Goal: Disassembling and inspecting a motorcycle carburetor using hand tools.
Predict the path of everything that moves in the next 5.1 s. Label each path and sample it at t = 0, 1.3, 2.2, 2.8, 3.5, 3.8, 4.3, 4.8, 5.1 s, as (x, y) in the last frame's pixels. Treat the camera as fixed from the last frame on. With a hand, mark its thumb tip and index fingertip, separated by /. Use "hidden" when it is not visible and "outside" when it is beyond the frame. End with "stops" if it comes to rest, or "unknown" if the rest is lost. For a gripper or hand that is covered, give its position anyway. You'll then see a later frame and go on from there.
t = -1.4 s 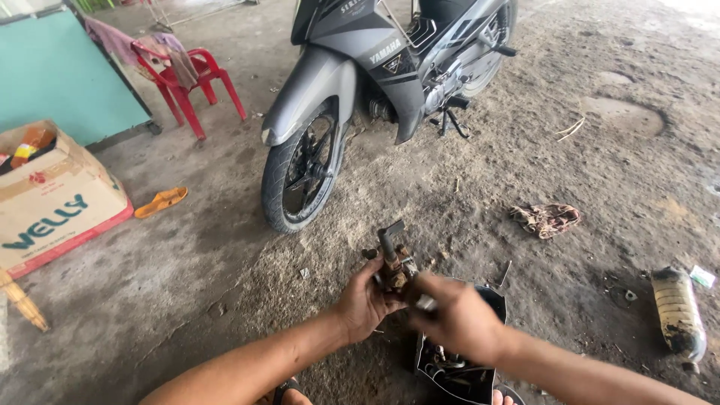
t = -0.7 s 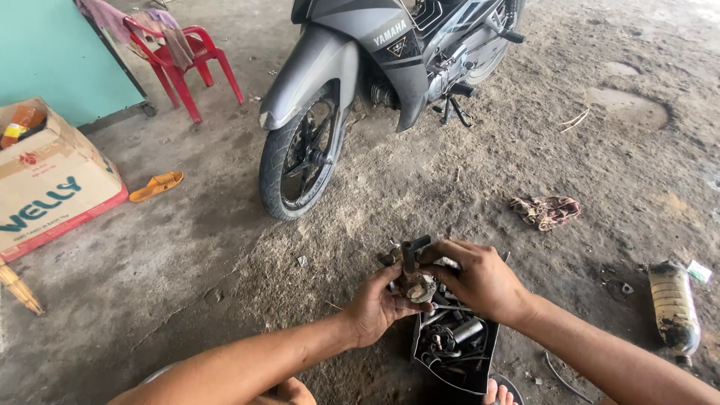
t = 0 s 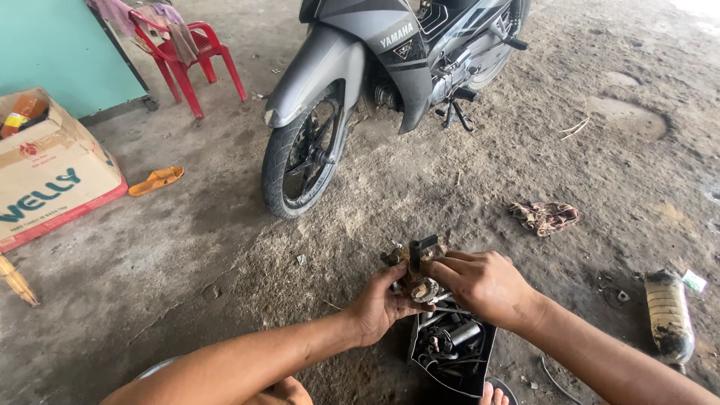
red-handled screwdriver: hidden (502, 323) (486, 229) (464, 238) (457, 236) (455, 237) (445, 267) (444, 253) (449, 241)
left hand: (405, 264)/(423, 270) (393, 262)/(411, 266) (392, 266)/(409, 270) (405, 274)/(421, 279) (407, 275)/(423, 280) (408, 275)/(422, 281) (408, 279)/(423, 283) (411, 281)/(423, 287) (411, 284)/(423, 289)
right hand: (441, 271)/(428, 264) (465, 298)/(454, 293) (483, 238)/(488, 212) (458, 245)/(465, 222) (451, 242)/(457, 217) (447, 244)/(455, 222) (440, 284)/(435, 247) (435, 270)/(450, 213) (448, 250)/(454, 201)

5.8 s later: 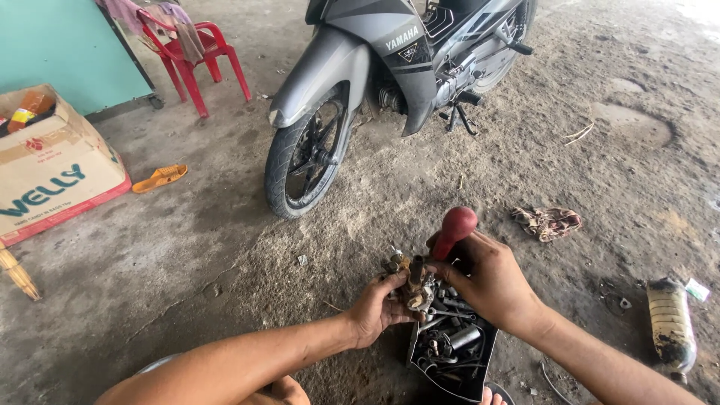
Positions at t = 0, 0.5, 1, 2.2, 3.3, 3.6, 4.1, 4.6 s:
red-handled screwdriver: (447, 241) (434, 236) (438, 233) (449, 236) (431, 228) (445, 241) (447, 241) (439, 240)

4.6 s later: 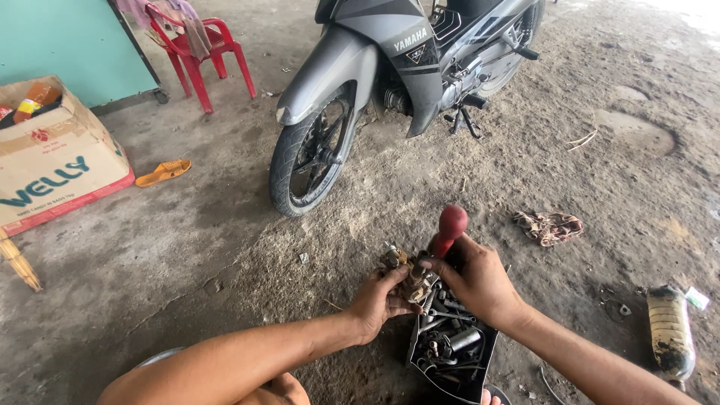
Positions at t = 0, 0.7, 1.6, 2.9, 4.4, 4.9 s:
red-handled screwdriver: (444, 240) (450, 238) (449, 239) (470, 233) (438, 260) (431, 260)
right hand: (429, 266)/(434, 252) (432, 264)/(441, 261) (432, 265)/(437, 257) (445, 254)/(450, 260) (429, 266)/(416, 266) (428, 273)/(417, 266)

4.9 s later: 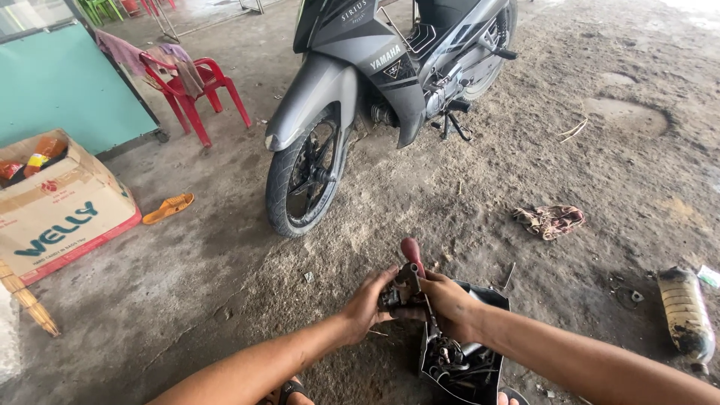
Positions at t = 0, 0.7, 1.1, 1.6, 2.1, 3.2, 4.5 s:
dirty metal carburetor: (401, 292) (396, 296) (396, 294) (395, 295) (397, 302) (394, 308) (380, 315)
red-handled screwdriver: (416, 264) (414, 266) (415, 265) (415, 267) (413, 272) (439, 265) (426, 300)
left hand: (393, 267)/(408, 284) (389, 271)/(408, 280) (387, 269)/(404, 277) (388, 272)/(404, 275) (391, 277)/(403, 285) (386, 277)/(398, 288) (387, 290)/(385, 295)
right hand: (413, 278)/(405, 272) (408, 286)/(405, 273) (406, 282)/(400, 276) (407, 285)/(399, 280) (411, 289)/(401, 286) (448, 275)/(451, 254) (437, 311)/(431, 298)

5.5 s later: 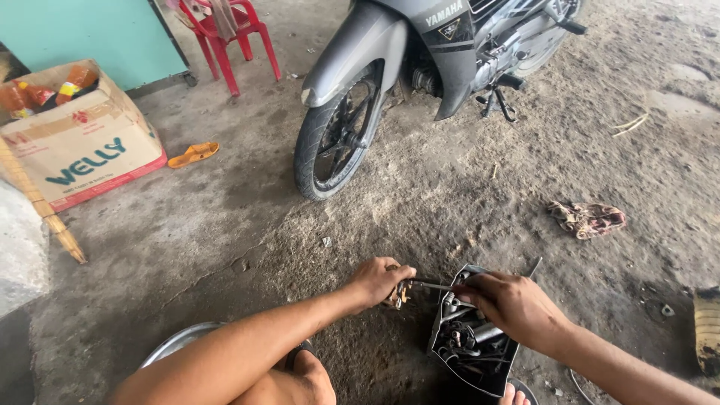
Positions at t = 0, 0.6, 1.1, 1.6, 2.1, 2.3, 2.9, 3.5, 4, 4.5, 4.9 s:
dirty metal carburetor: (398, 292) (390, 284) stops
left hand: (411, 270)/(401, 277) (407, 264)/(394, 266) stops
right hand: (470, 300)/(462, 292) (461, 299)/(456, 293) (461, 298)/(454, 285) (459, 295)/(458, 289) (461, 295)/(458, 273) (459, 292)/(451, 286) (464, 293)/(460, 286) (460, 294)/(461, 287) (457, 292)/(456, 284) (456, 295)/(461, 288) (458, 291)/(453, 283)

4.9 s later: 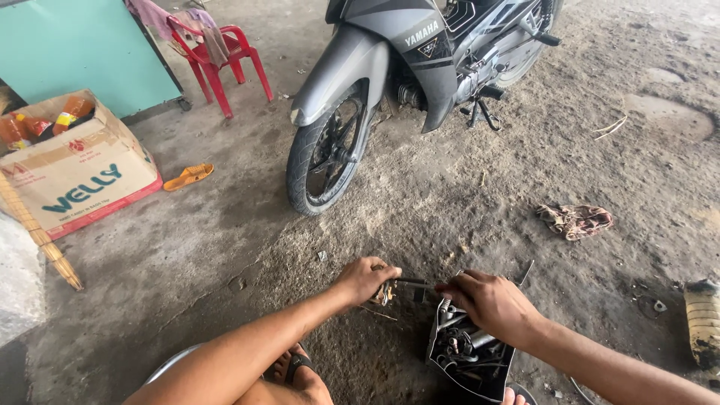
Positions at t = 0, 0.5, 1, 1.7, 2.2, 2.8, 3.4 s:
red-handled screwdriver: (440, 288) (439, 294) (441, 295) (439, 306) (432, 322) stops
left hand: (397, 268)/(387, 276) (397, 267)/(386, 274) (398, 273)/(387, 283) (399, 279)/(387, 281) (391, 298)/(378, 289) (394, 287)/(382, 279) (399, 285)/(385, 278)
right hand: (448, 295)/(443, 287) (448, 304)/(455, 295) (446, 300)/(450, 295) (445, 316)/(441, 302) (439, 332)/(437, 323) (433, 325)/(437, 328) (439, 331)/(435, 317)

